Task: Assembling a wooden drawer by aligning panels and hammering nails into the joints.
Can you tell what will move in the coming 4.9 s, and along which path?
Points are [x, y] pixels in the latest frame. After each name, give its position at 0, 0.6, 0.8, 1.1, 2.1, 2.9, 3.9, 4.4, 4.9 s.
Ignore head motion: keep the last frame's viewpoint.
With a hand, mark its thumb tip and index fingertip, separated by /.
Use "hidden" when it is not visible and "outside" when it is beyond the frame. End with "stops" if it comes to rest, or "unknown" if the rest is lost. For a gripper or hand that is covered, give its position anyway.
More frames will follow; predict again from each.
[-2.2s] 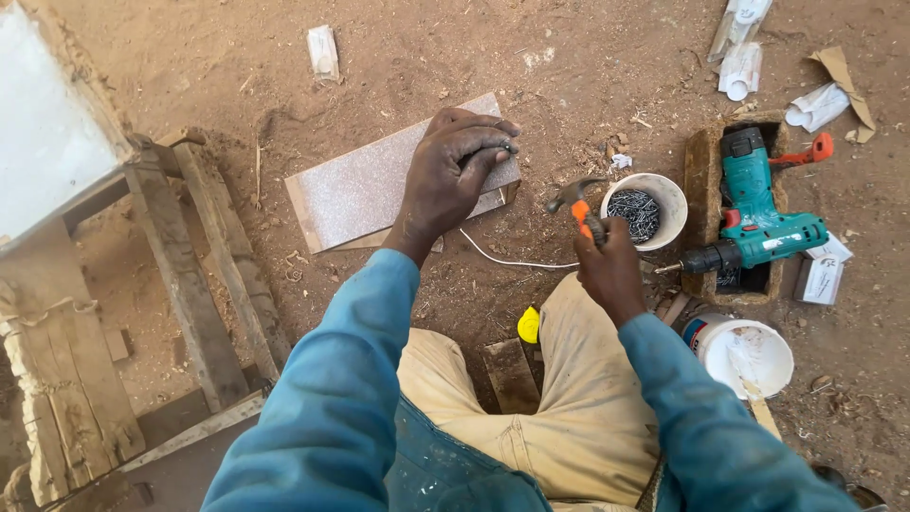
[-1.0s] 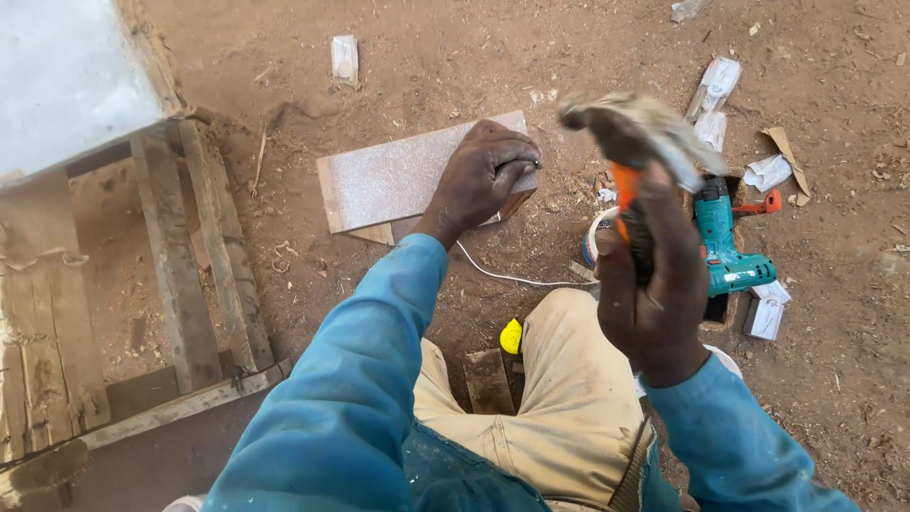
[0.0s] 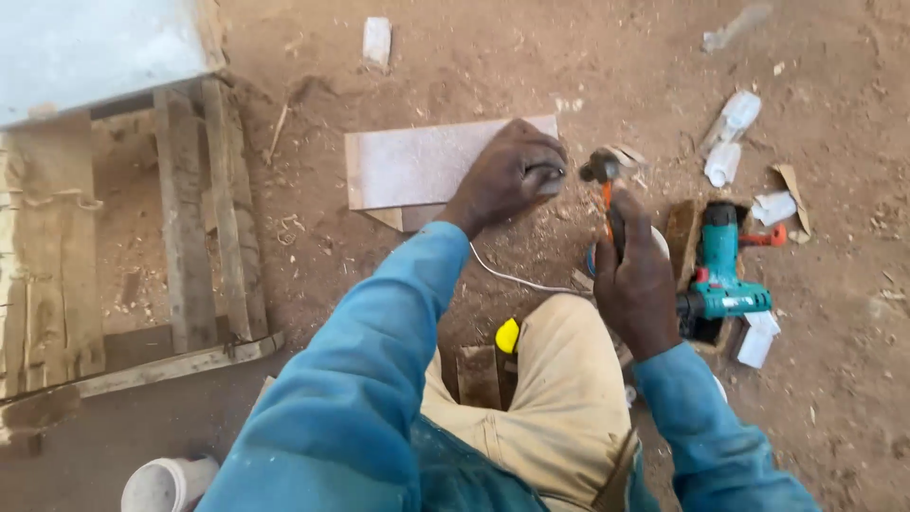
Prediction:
claw hammer with orange and black handle: [610, 199] [625, 283] [630, 294] [621, 298] [513, 301] [509, 306] [570, 240] [582, 207] [648, 207]
wooden drawer frame: [448, 171] [448, 171] [446, 184] [455, 192] [507, 183] [483, 187] [437, 190] [419, 176] [419, 176]
steel nail: [562, 172] [538, 183] [540, 189] [534, 196] [564, 191] [540, 190] [526, 188] [520, 180] [520, 180]
left hand: [541, 185]/[555, 177] [517, 159]/[523, 137] [520, 178]/[526, 146] [532, 217]/[519, 149] [547, 218]/[571, 138] [531, 222]/[533, 123] [515, 217]/[509, 123] [514, 203]/[505, 121] [524, 204]/[508, 119]
right hand: [603, 251]/[620, 203] [618, 320]/[634, 275] [622, 333]/[638, 288] [617, 338]/[625, 293] [516, 306]/[511, 294] [508, 311]/[508, 301] [561, 265]/[578, 235] [573, 249]/[597, 205] [607, 238]/[617, 222]

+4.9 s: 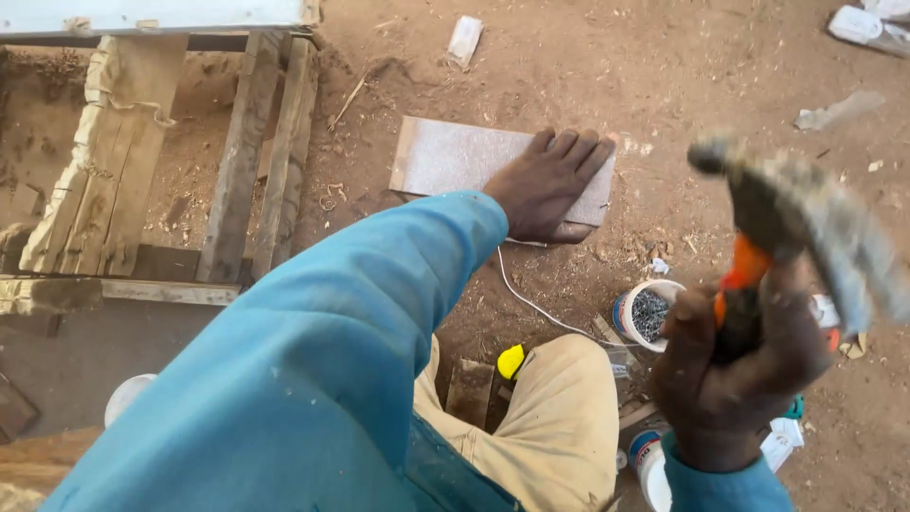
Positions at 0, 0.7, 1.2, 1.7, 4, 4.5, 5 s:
claw hammer with orange and black handle: [751, 263] [668, 223] [709, 220] [749, 285] hidden hidden [532, 351]
right hand: [695, 284]/[708, 271] [659, 276]/[696, 223] [681, 271]/[732, 225] [699, 289]/[709, 235] [409, 251]/[404, 227] [334, 154]/[323, 131] [592, 308]/[579, 290]

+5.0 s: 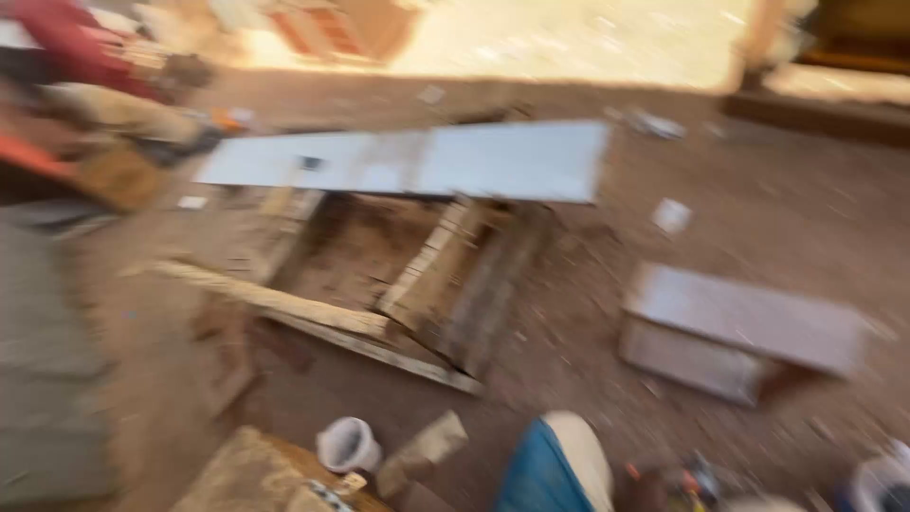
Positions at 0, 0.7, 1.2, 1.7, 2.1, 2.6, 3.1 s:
a few steel nails: hidden [626, 446] [598, 442] [595, 435] [586, 437] [618, 421] [671, 362]
left hand: [632, 467]/[643, 453] [620, 456]/[634, 440] [589, 444]/[601, 425] [587, 435]/[600, 426] [585, 436]/[594, 429] [612, 419]/[624, 412] [675, 368]/[676, 361]
right hand: [638, 293]/[626, 284] [640, 455]/[632, 449] [685, 479]/[673, 462] [731, 475]/[699, 462] [761, 437]/[727, 431] [762, 462]/[747, 462] [806, 467]/[799, 470]

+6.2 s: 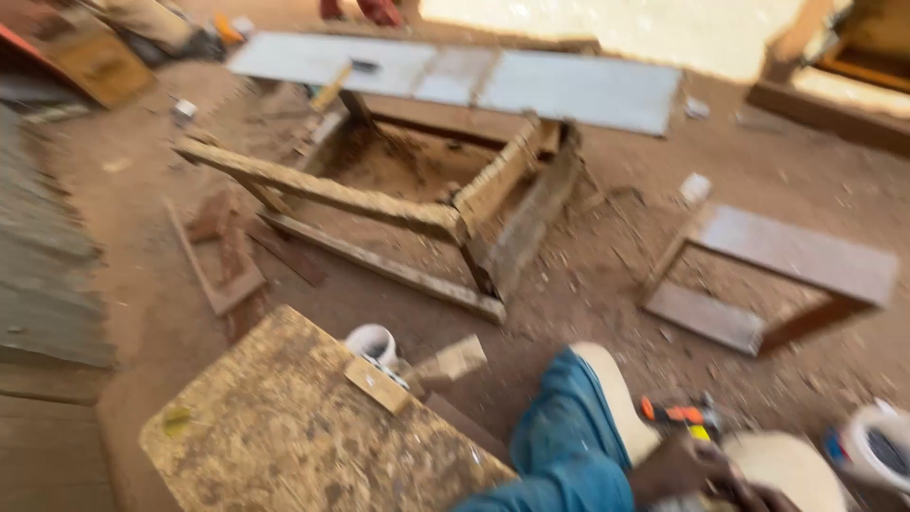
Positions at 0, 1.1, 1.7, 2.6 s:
a few steel nails: hidden [727, 453] [644, 397] [643, 401]
left hand: [734, 476]/[737, 475] [728, 446]/[729, 443] [638, 374]/[642, 371] [632, 384]/[638, 378]
right hand: [754, 499]/[742, 498] [739, 490]/[725, 488] [727, 481]/[713, 486] [752, 459]/[742, 456]

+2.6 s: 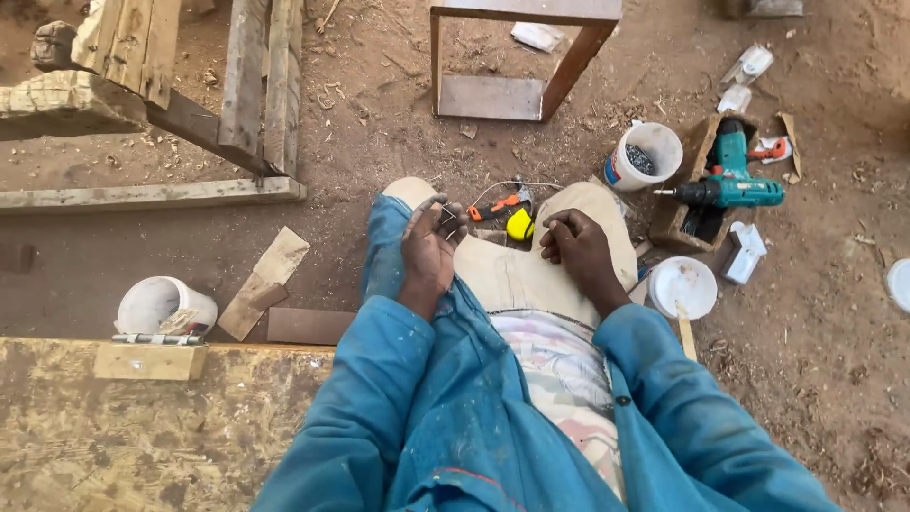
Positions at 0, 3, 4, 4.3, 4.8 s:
claw hammer with orange and black handle: [500, 205] [500, 205] [551, 215] stops
a few steel nails: [449, 218] hidden outside outside outside
left hand: [433, 205]/[437, 196] [531, 188]/[518, 188] outside outside outside

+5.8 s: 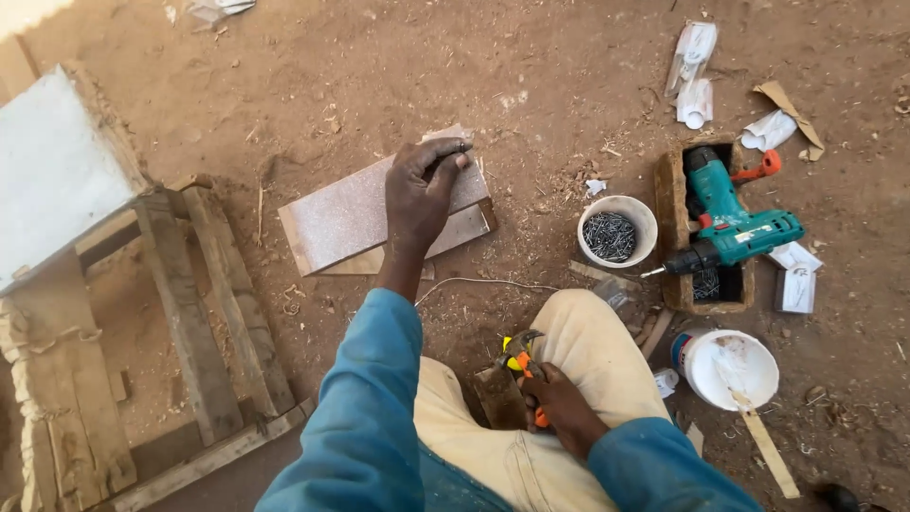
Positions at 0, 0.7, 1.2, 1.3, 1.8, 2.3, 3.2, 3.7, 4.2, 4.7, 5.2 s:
claw hammer with orange and black handle: [525, 367] [565, 238] [494, 153] [488, 153] [479, 155] [484, 130] [557, 208] [567, 197] [562, 201] [558, 206] [539, 170]
wooden drawer frame: [384, 210] [384, 210] [384, 210] [384, 210] [384, 210] [384, 210] [420, 202] [438, 194] [433, 201] [426, 183] [394, 178]
a few steel nails: [466, 152] [462, 141] [465, 143] [466, 144] [462, 140] [456, 126] hidden hidden hidden hidden hidden
left hand: [462, 157]/[463, 150] [452, 149]/[459, 146] [454, 151]/[462, 142] [456, 151]/[463, 142] [451, 145]/[457, 140] [451, 144]/[462, 143] [467, 131]/[463, 143] [469, 151]/[462, 154] [470, 165]/[459, 177] [476, 126]/[467, 147] [455, 97]/[442, 124]
right hand: [522, 382]/[520, 376] [560, 269]/[574, 236] [513, 194]/[518, 132] [505, 190]/[510, 132] [499, 191]/[487, 126] [515, 196]/[512, 150] [557, 231]/[556, 211] [564, 223]/[569, 199] [561, 226]/[567, 203] [558, 233]/[564, 206] [547, 191]/[550, 158]

